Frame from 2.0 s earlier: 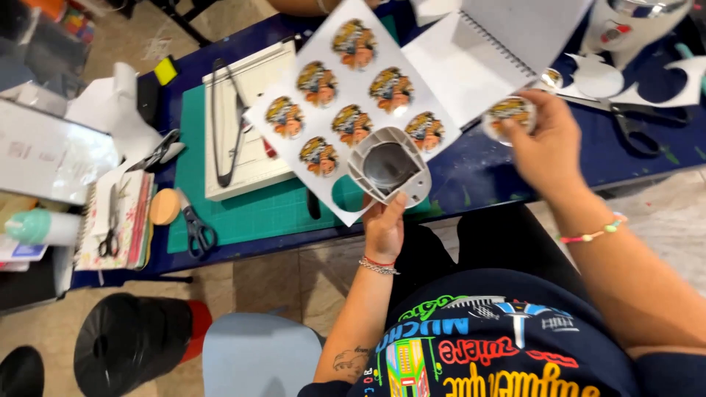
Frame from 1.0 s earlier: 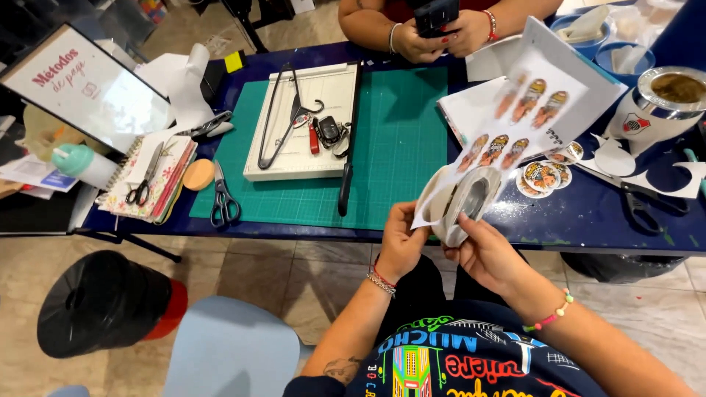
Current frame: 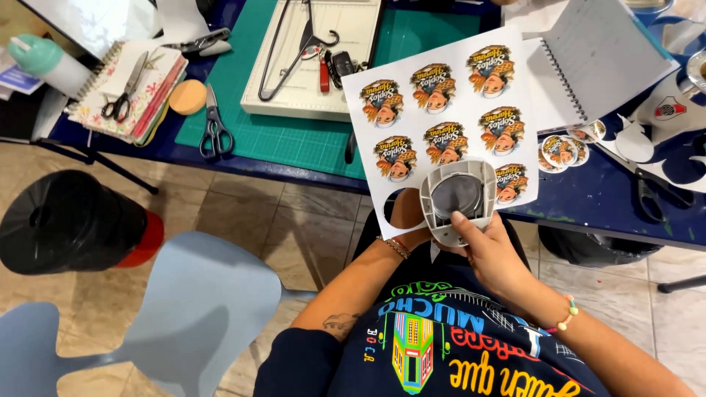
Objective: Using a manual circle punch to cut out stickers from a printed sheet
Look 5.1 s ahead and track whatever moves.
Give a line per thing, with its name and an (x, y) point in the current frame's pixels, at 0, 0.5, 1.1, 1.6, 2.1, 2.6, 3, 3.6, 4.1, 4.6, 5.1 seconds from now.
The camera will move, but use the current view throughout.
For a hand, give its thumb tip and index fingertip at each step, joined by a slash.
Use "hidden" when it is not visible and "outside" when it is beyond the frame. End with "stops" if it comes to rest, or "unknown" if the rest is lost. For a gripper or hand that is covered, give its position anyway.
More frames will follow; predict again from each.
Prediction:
printed sticker sheet: (441, 127) (437, 141) (457, 147) (445, 137) (421, 131) (428, 105) (429, 90) (408, 93) (384, 123) (392, 109) (436, 170)
white circle punch: (458, 201) (449, 209) (460, 216) (463, 204) (448, 183) (472, 153) (472, 133) (453, 149) (446, 161) (435, 167) (441, 231)
left hand: (470, 218)/(466, 184) (451, 223)/(447, 199) (442, 231)/(436, 217) (393, 243)/(385, 243) (433, 186)/(406, 186) (460, 155)/(434, 159) (452, 138)/(431, 141) (436, 144)/(409, 140) (473, 181)/(432, 154) (466, 194)/(436, 157) (463, 272)/(414, 201)
right hand: (452, 210)/(457, 200) (442, 219)/(443, 213) (454, 213)/(445, 216) (462, 203)/(469, 195) (440, 183)/(456, 166) (458, 156)/(483, 155) (453, 136)/(480, 133) (455, 162)/(482, 140) (449, 187)/(473, 162) (458, 182)/(462, 151) (466, 257)/(473, 210)

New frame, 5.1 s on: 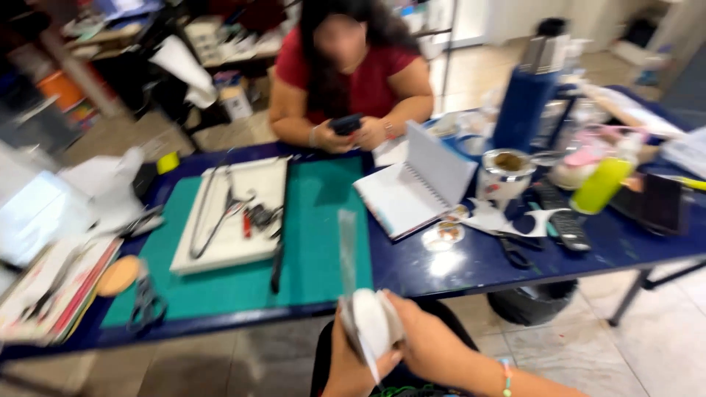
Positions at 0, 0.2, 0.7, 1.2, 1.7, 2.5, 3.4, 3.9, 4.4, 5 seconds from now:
printed sticker sheet: (349, 270) (343, 282) (365, 271) (374, 284) (368, 283) (365, 260) (399, 313) (402, 278) (387, 266) (366, 257)
white circle punch: (370, 322) (372, 343) (383, 331) (380, 341) (379, 341) (352, 313) (381, 376) (379, 334) (366, 324) (370, 321)
left hand: (399, 354)/(342, 303) (396, 366)/(370, 309) (399, 366)/(356, 304) (369, 339)/(355, 302) (365, 330)/(354, 304) (372, 353)/(343, 321) (358, 393)/(362, 389) (355, 390)/(336, 343) (329, 342)/(356, 313) (367, 345)/(340, 311)
right hand: (397, 339)/(387, 295) (409, 370)/(388, 313) (404, 358)/(394, 303) (390, 363)/(383, 314) (398, 325)/(388, 311) (387, 348)/(370, 322) outside (417, 362)/(398, 362) (391, 354)/(380, 302) (389, 321)/(399, 288)

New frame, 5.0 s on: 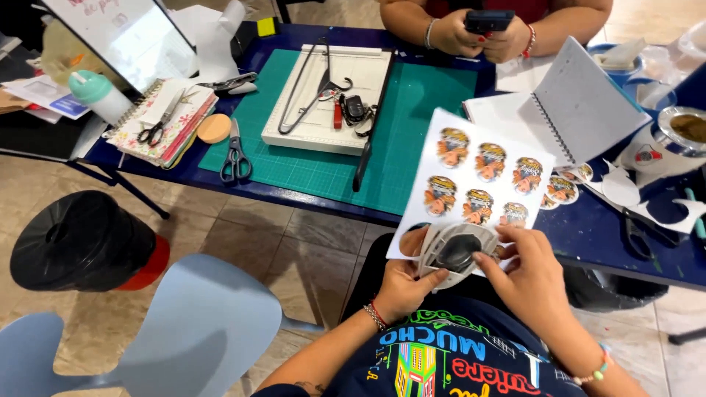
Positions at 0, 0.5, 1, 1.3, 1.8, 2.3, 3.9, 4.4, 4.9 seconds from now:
printed sticker sheet: (477, 187) (487, 156) (419, 125) (414, 123) (411, 126) (410, 125) (411, 136) (413, 133) (423, 134)
white circle punch: (457, 253) (451, 208) (438, 192) (437, 183) (440, 177) (438, 179) (438, 189) (433, 184) (443, 190)
left hand: (446, 273)/(428, 231) (415, 245)/(382, 221) (421, 173)/(413, 168) (425, 177)/(409, 165) (428, 173)/(413, 165) (424, 173)/(408, 165) (428, 202)/(407, 179) (418, 198)/(401, 173) (429, 198)/(414, 175)
right hand: (478, 260)/(500, 231) (464, 200)/(485, 183) (443, 177)/(449, 158) (437, 180)/(459, 160) (432, 174)/(460, 156) (432, 176)/(459, 157) (438, 195)/(447, 177) (440, 190)/(443, 185) (441, 189)/(445, 184)

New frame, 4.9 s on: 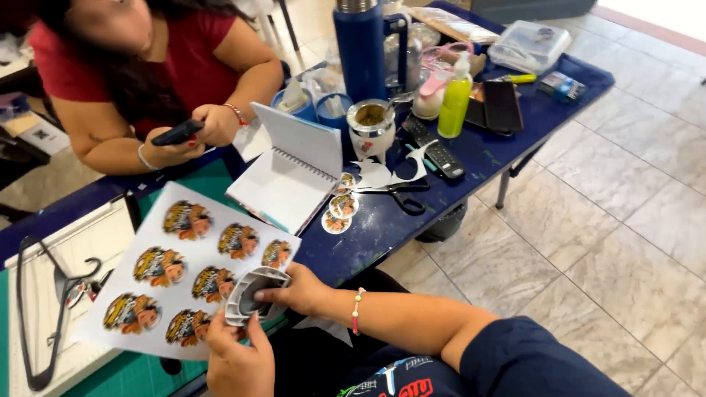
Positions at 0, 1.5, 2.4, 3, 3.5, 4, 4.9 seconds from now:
printed sticker sheet: (193, 270) (178, 282) (181, 281) (192, 343) (204, 337) (204, 331) (207, 339)
white circle punch: (257, 296) (249, 293) (252, 296) (239, 323) (248, 312) (249, 306) (255, 308)
left hand: (250, 315)/(215, 314) (236, 313)/(216, 332) (234, 318)/(215, 331) (226, 339)/(203, 357) (234, 324)/(218, 337) (238, 323)/(227, 334) (154, 383)/outside
right hand: (255, 296)/(258, 284) (245, 297)/(261, 283) (239, 297)/(252, 282) (242, 325)/(245, 297) (250, 315)/(248, 279) (251, 310)/(255, 278) (246, 316)/(247, 288)

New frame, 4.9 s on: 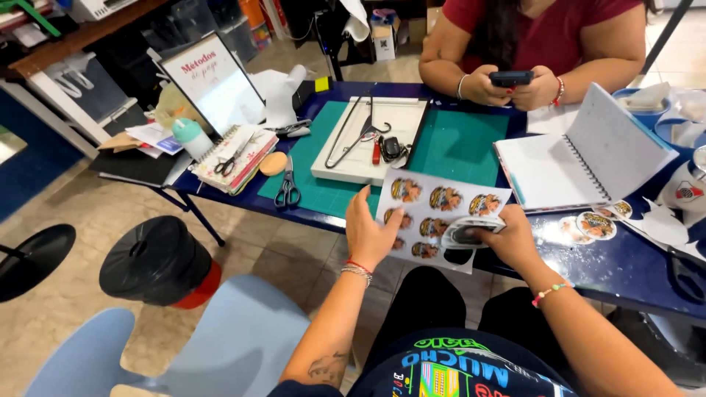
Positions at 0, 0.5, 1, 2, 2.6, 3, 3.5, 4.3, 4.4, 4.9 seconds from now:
printed sticker sheet: (437, 217) (437, 223) (438, 217) (427, 229) (423, 229) (425, 229) (421, 237) (418, 225) stops
white circle punch: (471, 232) (470, 236) (467, 235) (462, 239) (476, 236) (478, 238) (468, 226) (477, 207) stops
left hand: (403, 209)/(374, 188) (397, 210)/(392, 210) (399, 201)/(394, 201) (408, 210)/(371, 177) (494, 216)/(497, 213) (486, 216)/(491, 224) (465, 200)/(474, 204) (482, 221)/(487, 193) (479, 235)/(487, 198) (479, 224)/(486, 198)
right hand: (462, 230)/(478, 214) (466, 233)/(482, 216) (459, 232)/(474, 217) (467, 235)/(484, 220) (466, 238)/(489, 222) (469, 239)/(488, 230) (471, 244)/(503, 207) (478, 232)/(476, 234) stops

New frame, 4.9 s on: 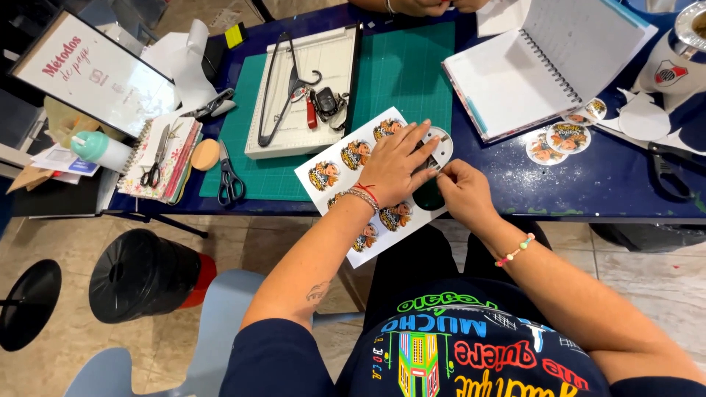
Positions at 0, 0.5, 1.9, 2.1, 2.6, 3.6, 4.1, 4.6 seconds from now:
printed sticker sheet: (370, 187) (368, 192) (371, 199) (372, 198) (369, 200) (400, 225) (399, 258) (409, 252)
white circle punch: (430, 152) (425, 146) (416, 153) (416, 152) (410, 148) (438, 166) (423, 190) (426, 192)
small white paper scrap: hidden hidden hidden (437, 178) (461, 164) hidden hidden hidden
left hand: (437, 173)/(439, 139) (431, 160)/(432, 132) (412, 187)/(402, 171) (414, 192)/(402, 174) (410, 175)/(401, 168) (412, 198)/(417, 187) (424, 216)/(414, 136) (440, 243)/(427, 162)
right hand: (442, 175)/(439, 179) (433, 178)/(430, 177) (409, 192)/(413, 192) (417, 187)/(419, 190) (435, 181)/(436, 175) (464, 162)/(470, 136) (449, 200)/(471, 136) (455, 217)/(470, 146)

